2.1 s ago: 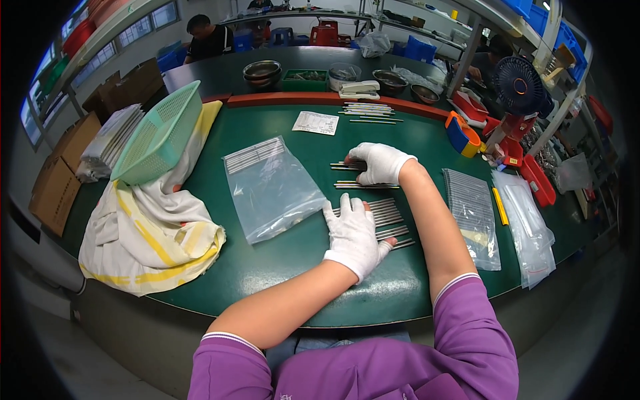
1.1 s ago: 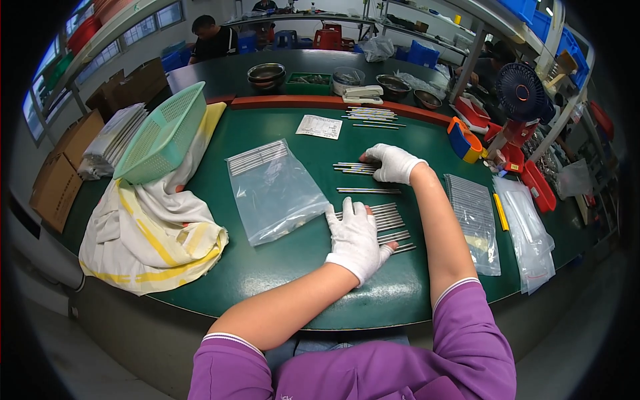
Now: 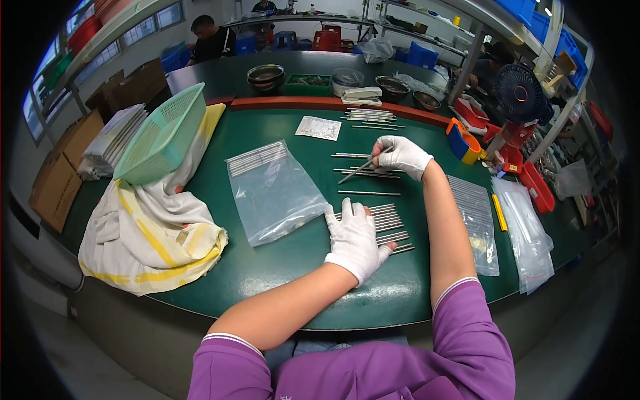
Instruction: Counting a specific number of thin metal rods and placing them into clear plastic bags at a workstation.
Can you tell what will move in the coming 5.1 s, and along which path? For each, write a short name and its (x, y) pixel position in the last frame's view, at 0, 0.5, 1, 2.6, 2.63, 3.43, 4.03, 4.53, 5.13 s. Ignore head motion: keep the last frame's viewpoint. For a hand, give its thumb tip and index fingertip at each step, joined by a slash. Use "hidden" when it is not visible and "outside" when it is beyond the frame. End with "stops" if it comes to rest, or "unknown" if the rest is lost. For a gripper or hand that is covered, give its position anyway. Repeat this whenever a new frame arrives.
bundle of thin metal rods: (379, 229) (379, 229) (369, 219) (350, 210) (349, 208) (327, 193) (355, 224) (362, 237) (345, 208)
small bunch of thin metal rods: (368, 172) (368, 172) (370, 197) hidden hidden hidden hidden hidden hidden
single thin metal rod: (364, 166) (356, 149) hidden hidden hidden hidden hidden hidden hidden
right hand: (374, 161)/(374, 157) (367, 160)/(368, 147) (359, 191)/(358, 188) (430, 169)/(403, 166) (430, 169)/(403, 166) (432, 165)/(404, 163) (429, 164)/(402, 164) (421, 166)/(395, 169) (418, 168)/(390, 170)

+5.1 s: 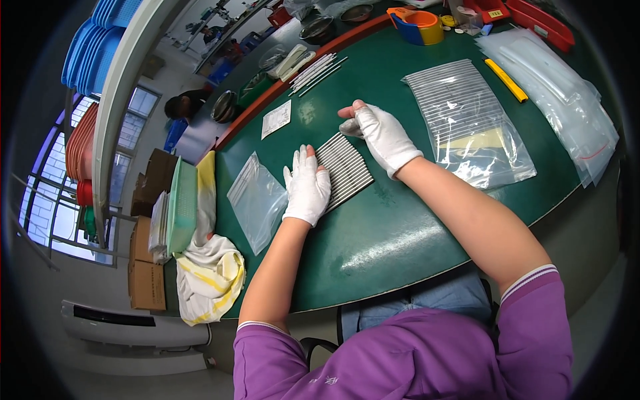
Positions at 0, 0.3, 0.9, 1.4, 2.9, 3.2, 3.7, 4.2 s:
bundle of thin metal rods: (338, 172) (332, 172) (341, 181) (339, 192) (348, 163) (349, 180) (348, 194) (336, 186)
left hand: (321, 168)/(307, 148) (304, 163)/(298, 148) (324, 196)/(309, 168) (326, 211)/(309, 188) (270, 179)/(273, 169) (279, 178)/(282, 167) (326, 183)/(322, 165) (336, 191)/(321, 169)
right hand: (355, 99)/(342, 116) (355, 98)/(343, 115) (344, 124)/(341, 123) (347, 198)/(336, 167) (331, 157)/(322, 131) (346, 182)/(333, 150) (379, 221)/(345, 187) (353, 187)/(346, 173)

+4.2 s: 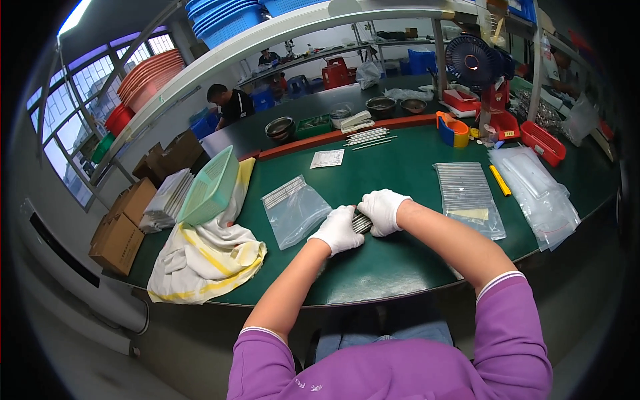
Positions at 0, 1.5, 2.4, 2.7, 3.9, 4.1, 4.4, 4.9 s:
bundle of thin metal rods: (361, 222) (358, 212) (452, 330) (452, 349) (445, 355) (441, 355) (438, 351) (439, 347)
left hand: (361, 226)/(353, 207) (379, 220)/(370, 217) (463, 350)/(466, 338) (459, 365)/(463, 356) (450, 368)/(461, 358) (446, 369)/(461, 357) (444, 367)/(452, 358) (448, 364)/(451, 356)
right hand: (375, 227)/(372, 216) (356, 249)/(356, 231) (442, 351)/(444, 334) (446, 363)/(450, 349) (438, 366)/(440, 350) (436, 364)/(439, 347) (435, 365)/(437, 352) (435, 364)/(438, 356)

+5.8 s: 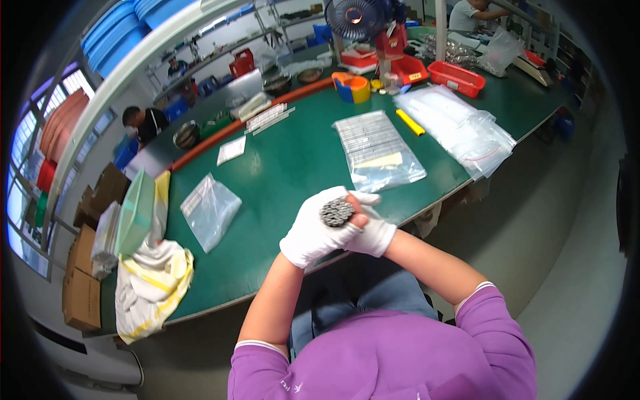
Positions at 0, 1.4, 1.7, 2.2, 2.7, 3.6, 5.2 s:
bundle of thin metal rods: (337, 213) (315, 175) (307, 180) (291, 196) (380, 274) (400, 301) (319, 179)
left hand: (371, 225)/(355, 217) (266, 170)/(281, 159) (318, 195)/(306, 157) (310, 192)/(303, 189) (398, 299)/(390, 286) (410, 314)/(411, 307) (286, 202)/(291, 202)
right hand: (326, 234)/(321, 223) (293, 173)/(299, 169) (292, 200)/(292, 188) (298, 229)/(294, 207) (385, 288)/(380, 267) (403, 317)/(401, 307) (295, 187)/(300, 181)

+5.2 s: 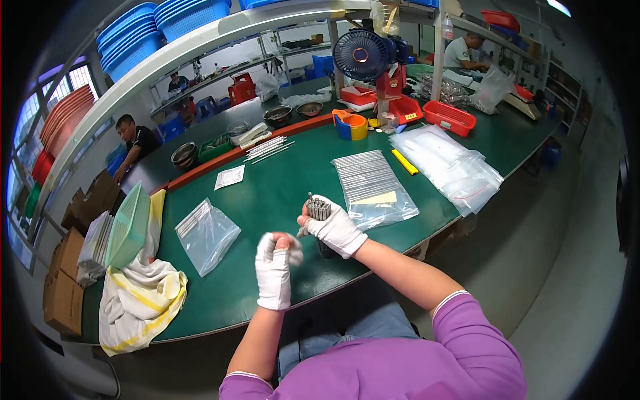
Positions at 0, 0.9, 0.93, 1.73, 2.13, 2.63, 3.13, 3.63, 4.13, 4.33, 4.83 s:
bundle of thin metal rods: (320, 215) (373, 323) (376, 326) (388, 343) (389, 345) (386, 344) (385, 343) stops
left hand: (289, 235)/(292, 236) (397, 331)/(390, 319) (398, 335)/(393, 322) (399, 344)/(395, 339) (398, 343)/(396, 337) (399, 342)/(394, 338) (398, 345)/(395, 339) (400, 342)/(394, 340) stops
right hand: (296, 222)/(301, 216) (366, 330)/(359, 310) (371, 333)/(363, 316) (383, 342)/(372, 333) (382, 335)/(372, 329) (381, 340)/(370, 330) (381, 342)/(369, 332) stops

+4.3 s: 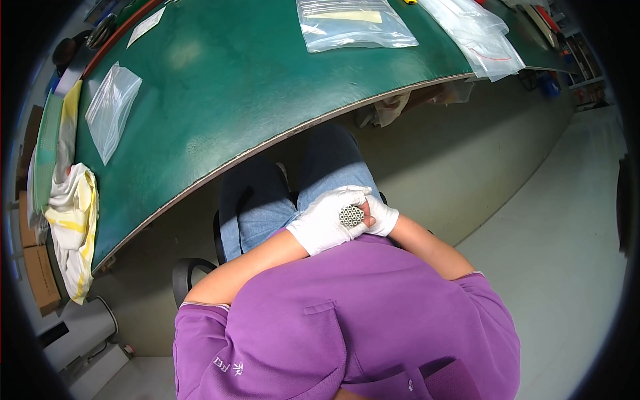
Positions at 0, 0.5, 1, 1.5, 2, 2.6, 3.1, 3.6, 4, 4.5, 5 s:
bundle of thin metal rods: (351, 216) (352, 215) (346, 217) (343, 207) (341, 209) (347, 210) (349, 211) (346, 207) (343, 203) (302, 139) (245, 54)
left hand: (368, 222)/(363, 218) (369, 222)/(363, 216) (368, 225)/(361, 218) (336, 221)/(328, 187) (322, 214)/(337, 200) (340, 229)/(342, 201) (343, 228)/(344, 203) (343, 222)/(341, 198) (342, 215)/(338, 195) (354, 177)/(322, 147) (188, 69)/(176, 28)
right hand: (341, 220)/(327, 204) (341, 220)/(326, 201) (339, 220)/(326, 206) (339, 207)/(342, 202) (340, 208)/(341, 203) (334, 212)/(338, 207) (335, 216)/(328, 209) (334, 227)/(324, 211) (333, 225)/(323, 209) (283, 165)/(270, 144) (221, 99)/(227, 80)

